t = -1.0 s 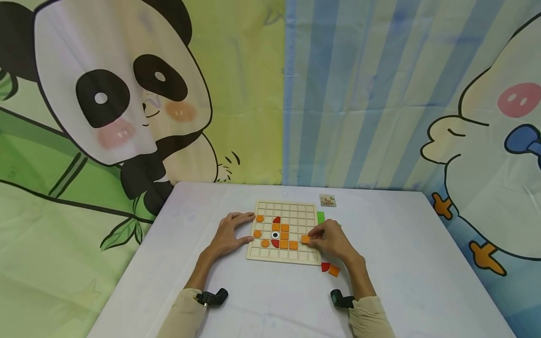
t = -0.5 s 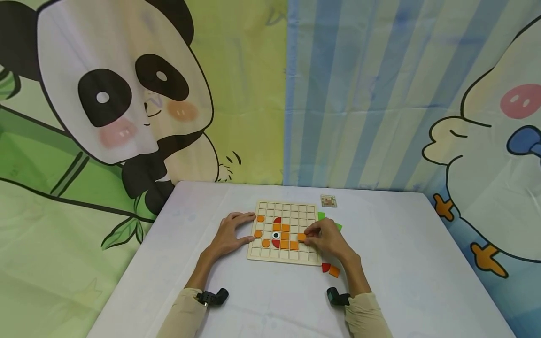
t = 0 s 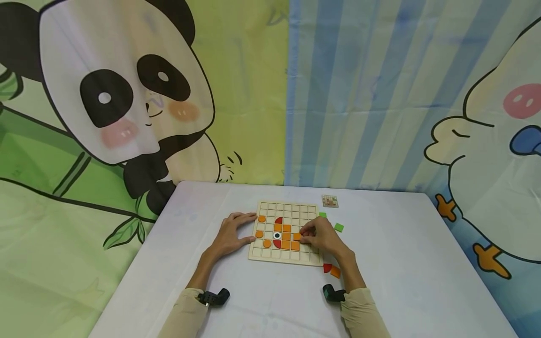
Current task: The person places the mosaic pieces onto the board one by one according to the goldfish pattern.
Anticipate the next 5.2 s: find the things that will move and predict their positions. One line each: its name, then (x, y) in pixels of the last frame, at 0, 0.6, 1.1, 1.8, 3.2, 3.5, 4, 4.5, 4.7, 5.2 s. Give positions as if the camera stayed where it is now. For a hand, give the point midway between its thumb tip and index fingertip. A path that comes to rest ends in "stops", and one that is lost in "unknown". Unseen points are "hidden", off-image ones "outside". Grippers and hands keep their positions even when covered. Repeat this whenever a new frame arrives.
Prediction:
orange square tile: (336, 272) (336, 272) (336, 272) (336, 272) (336, 270) (339, 269) (335, 254) (322, 240) (315, 235) (303, 230)
right hand: (298, 238) (296, 238) (297, 239) (313, 249) (339, 276) (341, 273) (336, 258) (322, 242) (316, 238) (303, 233)

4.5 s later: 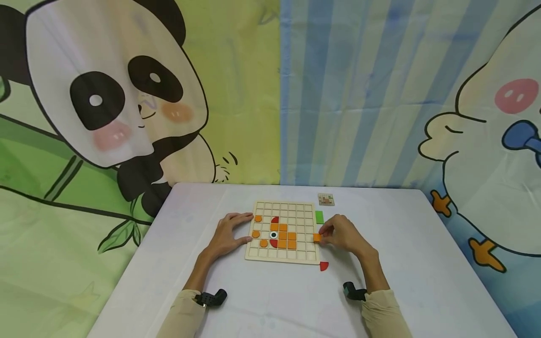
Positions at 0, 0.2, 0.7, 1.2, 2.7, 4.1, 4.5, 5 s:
orange square tile: (318, 238) (311, 234) (299, 229) (295, 228) stops
red quarter-circle tile: (324, 266) (324, 266) (324, 266) (324, 266) (323, 266) (322, 256) (313, 251) (305, 246)
right hand: (318, 241) (312, 237) (299, 232) (295, 230) (322, 260) (321, 260) (312, 254) (302, 248)

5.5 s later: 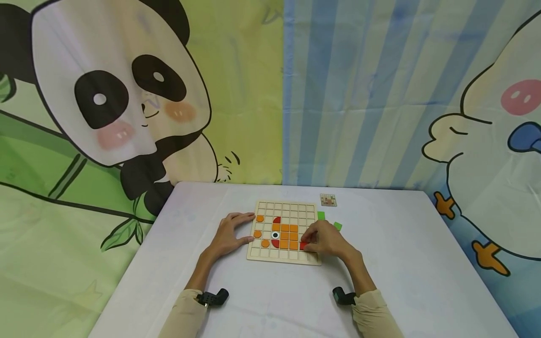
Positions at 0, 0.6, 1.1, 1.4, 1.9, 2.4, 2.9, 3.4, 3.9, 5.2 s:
green square tile: (337, 226) (337, 226) (337, 226) (338, 226) (338, 226) (333, 223) (324, 222) (317, 221) (312, 221) (311, 222)
right hand: (301, 247) (304, 242) (332, 226) (338, 227) (339, 229) (334, 226) (325, 224) (318, 223) (313, 222) (322, 220)

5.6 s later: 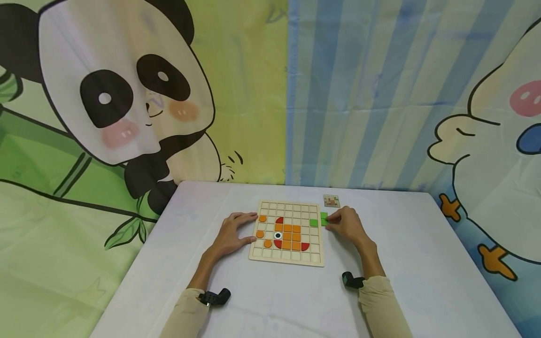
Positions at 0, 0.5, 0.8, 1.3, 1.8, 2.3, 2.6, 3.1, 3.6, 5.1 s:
green square tile: (325, 223) (327, 226) (326, 228) (327, 228) (326, 226) (314, 222) (310, 222) (308, 222) stops
right hand: (326, 224) (330, 227) (329, 229) (329, 231) (328, 229) (316, 225) (312, 224) (310, 224) (307, 224) (323, 215)

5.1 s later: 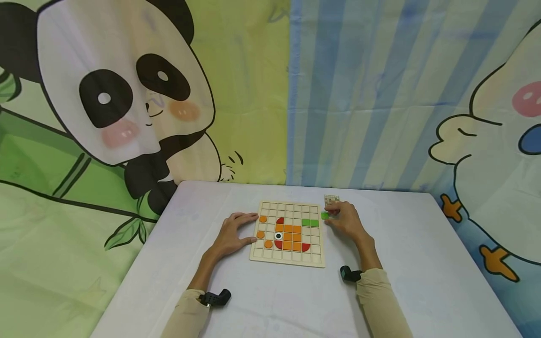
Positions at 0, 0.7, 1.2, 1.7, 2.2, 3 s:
green square tile: (325, 216) (326, 217) (322, 215) (313, 216) (308, 215) hidden
right hand: (324, 216) (327, 218) (324, 217) (314, 217) (308, 216) unknown

